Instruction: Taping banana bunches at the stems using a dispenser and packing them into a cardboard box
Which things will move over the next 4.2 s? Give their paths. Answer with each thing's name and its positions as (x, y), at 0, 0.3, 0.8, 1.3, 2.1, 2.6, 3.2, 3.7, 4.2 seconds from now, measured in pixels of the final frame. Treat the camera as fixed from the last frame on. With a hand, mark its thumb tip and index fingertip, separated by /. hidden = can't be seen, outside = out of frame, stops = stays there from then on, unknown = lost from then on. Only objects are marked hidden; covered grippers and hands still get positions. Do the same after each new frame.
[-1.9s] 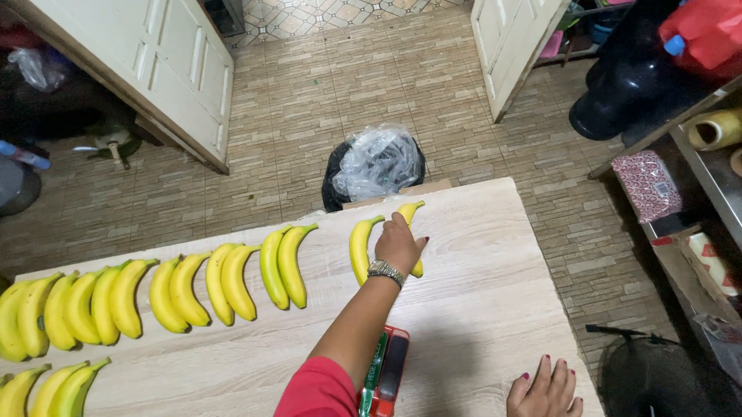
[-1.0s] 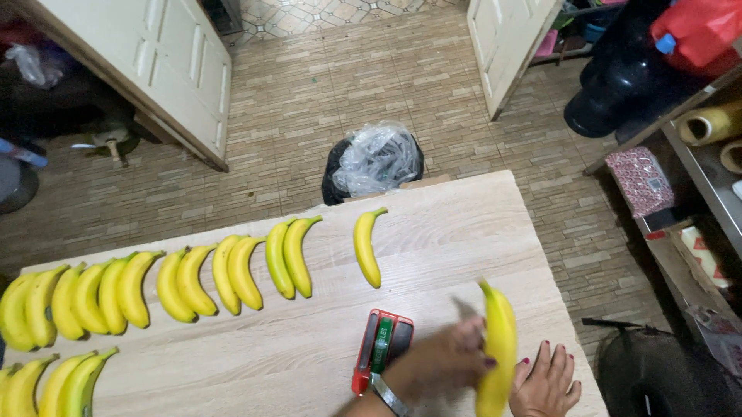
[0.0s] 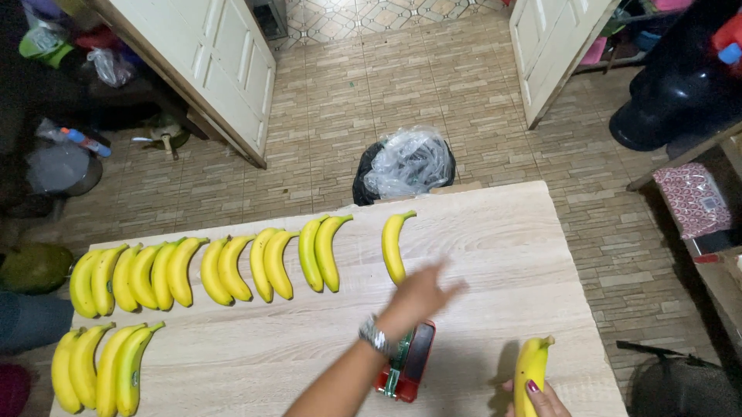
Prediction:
yellow banana: (524, 371) (532, 364) (525, 333) (429, 376) (379, 405) (371, 398) (372, 403) (385, 410) (379, 402)
yellow banana with sticker: (392, 244) (395, 241) (407, 288) (405, 398) outside outside outside outside outside
left hand: (465, 286)/(447, 264) (406, 238)/(378, 225) (411, 277)/(411, 261) (403, 383)/(401, 351) outside/(349, 376) (358, 415)/(352, 388) outside/(358, 400) outside/(350, 395) (376, 371)/(377, 389)

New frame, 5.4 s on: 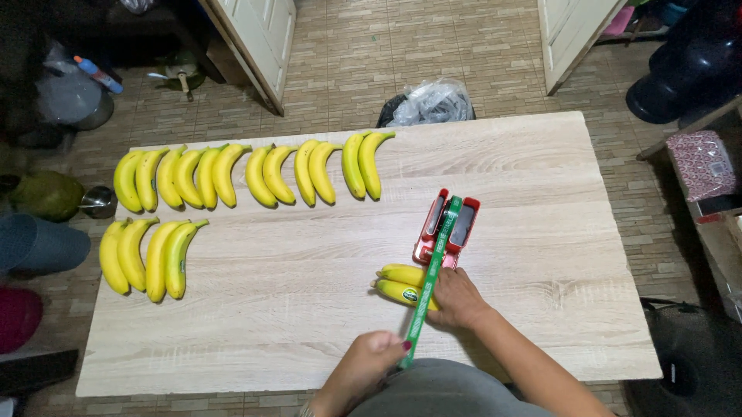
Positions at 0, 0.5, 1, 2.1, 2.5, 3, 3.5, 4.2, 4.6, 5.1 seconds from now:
yellow banana: (409, 276) (421, 269) (420, 264) (428, 271) (428, 275) (426, 279) (422, 282) (423, 283) (423, 299) (414, 308)
yellow banana with sticker: (407, 295) (418, 289) (416, 285) (423, 290) (423, 294) (422, 299) (421, 303) (421, 303) (422, 320) (414, 330)
green printed tape strip: (425, 295) (419, 300) (417, 300) (434, 279) (432, 282) (433, 284) (430, 289) (429, 291) (432, 305) (424, 315)
left hand: (410, 340)/(402, 355) (403, 351)/(397, 362) (400, 350)/(395, 360) (411, 276)/(412, 284) (417, 258)/(427, 264) (416, 240)/(431, 270) (439, 267)/(432, 269) (435, 268)/(427, 267) (438, 280)/(419, 283) (428, 292)/(419, 296)
right hand: (425, 313)/(428, 282) (436, 315)/(434, 270) (435, 311)/(437, 263) (440, 316)/(433, 270) (436, 320)/(428, 276) (440, 323)/(433, 277) (440, 327)/(436, 281) (439, 324)/(432, 281) (446, 341)/(439, 291) (440, 347)/(430, 295)

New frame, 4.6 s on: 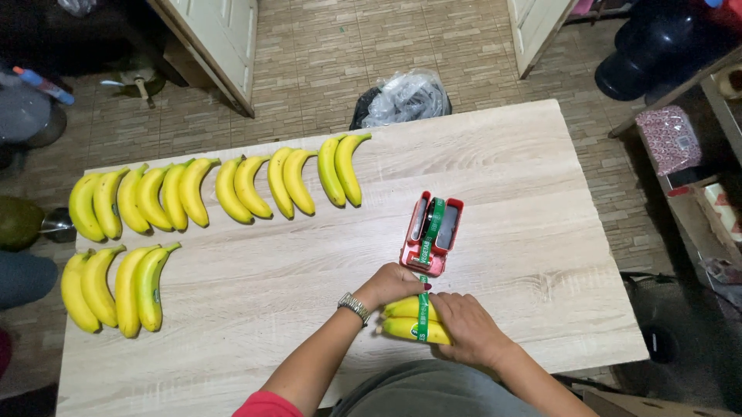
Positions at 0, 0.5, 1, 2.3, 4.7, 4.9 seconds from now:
yellow banana: (413, 308) (405, 321) (429, 292) (582, 272) (549, 138) (549, 138)
yellow banana with sticker: (414, 330) (406, 343) (427, 318) (565, 277) (536, 139) (536, 139)
green printed tape strip: (423, 315) (415, 328) (436, 304) (574, 280) (541, 137) (541, 137)
left hand: (427, 289)/(407, 296) (418, 302)/(409, 309) (423, 341)/(429, 336) (508, 295)/(508, 260) unknown
right hand: (439, 350)/(428, 299) (435, 357)/(419, 307) (442, 330)/(445, 284) (556, 304)/(585, 276) outside outside

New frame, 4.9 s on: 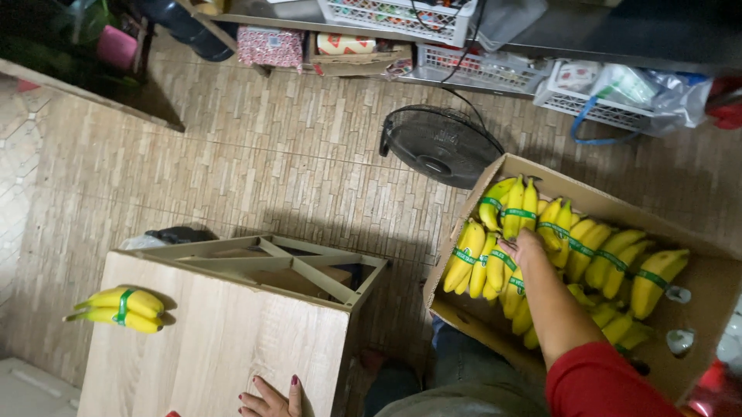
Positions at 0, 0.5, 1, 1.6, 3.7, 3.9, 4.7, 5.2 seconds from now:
taped pair of bananas: (521, 210) (521, 232) (295, 293) (195, 324) stops
taped bunch of three bananas: (494, 203) (494, 203) (494, 203) (494, 203) (520, 208) (515, 230) outside outside
left hand: (296, 380)/(262, 377) (300, 376)/(257, 375) (308, 399)/(256, 380) (317, 391)/(247, 386) unknown
right hand: (521, 233)/(515, 235) (534, 262)/(534, 262) (336, 297)/(337, 290) (227, 320)/(238, 319) (508, 226)/(535, 207) (509, 253)/(534, 225) outside (270, 412)/(266, 395)

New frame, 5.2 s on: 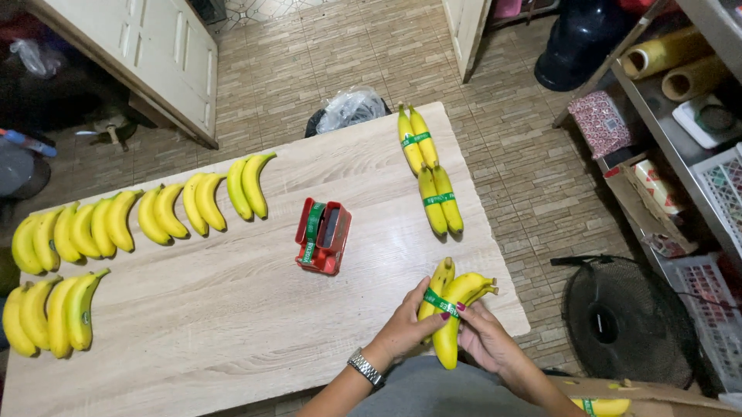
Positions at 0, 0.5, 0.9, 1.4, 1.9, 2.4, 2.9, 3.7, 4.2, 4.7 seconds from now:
taped bunch of three bananas: (446, 308) (435, 288) (405, 286) (390, 286) (419, 287) (418, 287) (397, 288) (348, 290) (404, 292) (445, 276)
left hand: (447, 313)/(429, 277) (430, 300)/(420, 265) (424, 297)/(422, 272) (405, 294)/(414, 274) (407, 284)/(413, 265) (403, 283)/(412, 267) (401, 284)/(412, 269) (344, 292)/(405, 278) (415, 295)/(402, 261) (413, 300)/(423, 268)
right hand: (458, 307)/(451, 292) (457, 285)/(445, 275) (443, 287)/(429, 266) (435, 287)/(425, 274) (431, 297)/(438, 269) (439, 297)/(438, 272) (423, 310)/(431, 269) (429, 297)/(419, 276) (437, 288)/(434, 269) (477, 263)/(454, 265)

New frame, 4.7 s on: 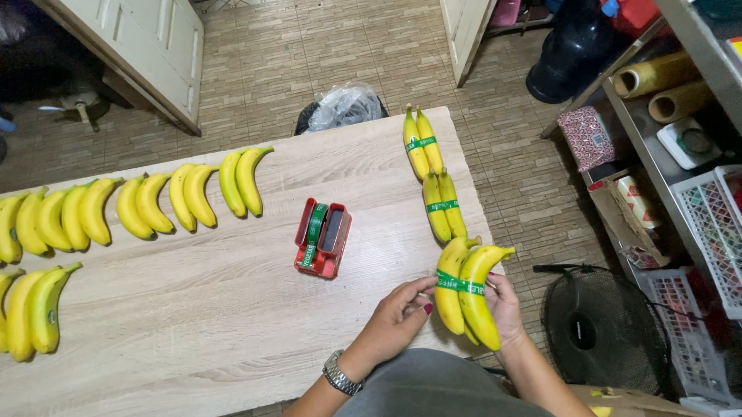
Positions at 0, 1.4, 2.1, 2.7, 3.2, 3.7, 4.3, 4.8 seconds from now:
taped bunch of three bananas: (464, 290) (464, 305) (450, 317) (455, 312) (448, 320) (463, 306) (435, 299) (417, 294)
left hand: (426, 311)/(437, 278) (443, 309)/(444, 298) (430, 319)/(431, 314) (425, 318)/(438, 307) (421, 321)/(427, 319) (414, 307)/(425, 297) (442, 320)/(426, 266) (429, 306)/(404, 269)
right hand: (485, 273)/(459, 274) (470, 293)/(448, 287) (447, 302)/(438, 282) (453, 297)/(442, 279) (442, 305)/(431, 290) (470, 290)/(446, 291) (448, 280)/(424, 285) (420, 303)/(416, 295)

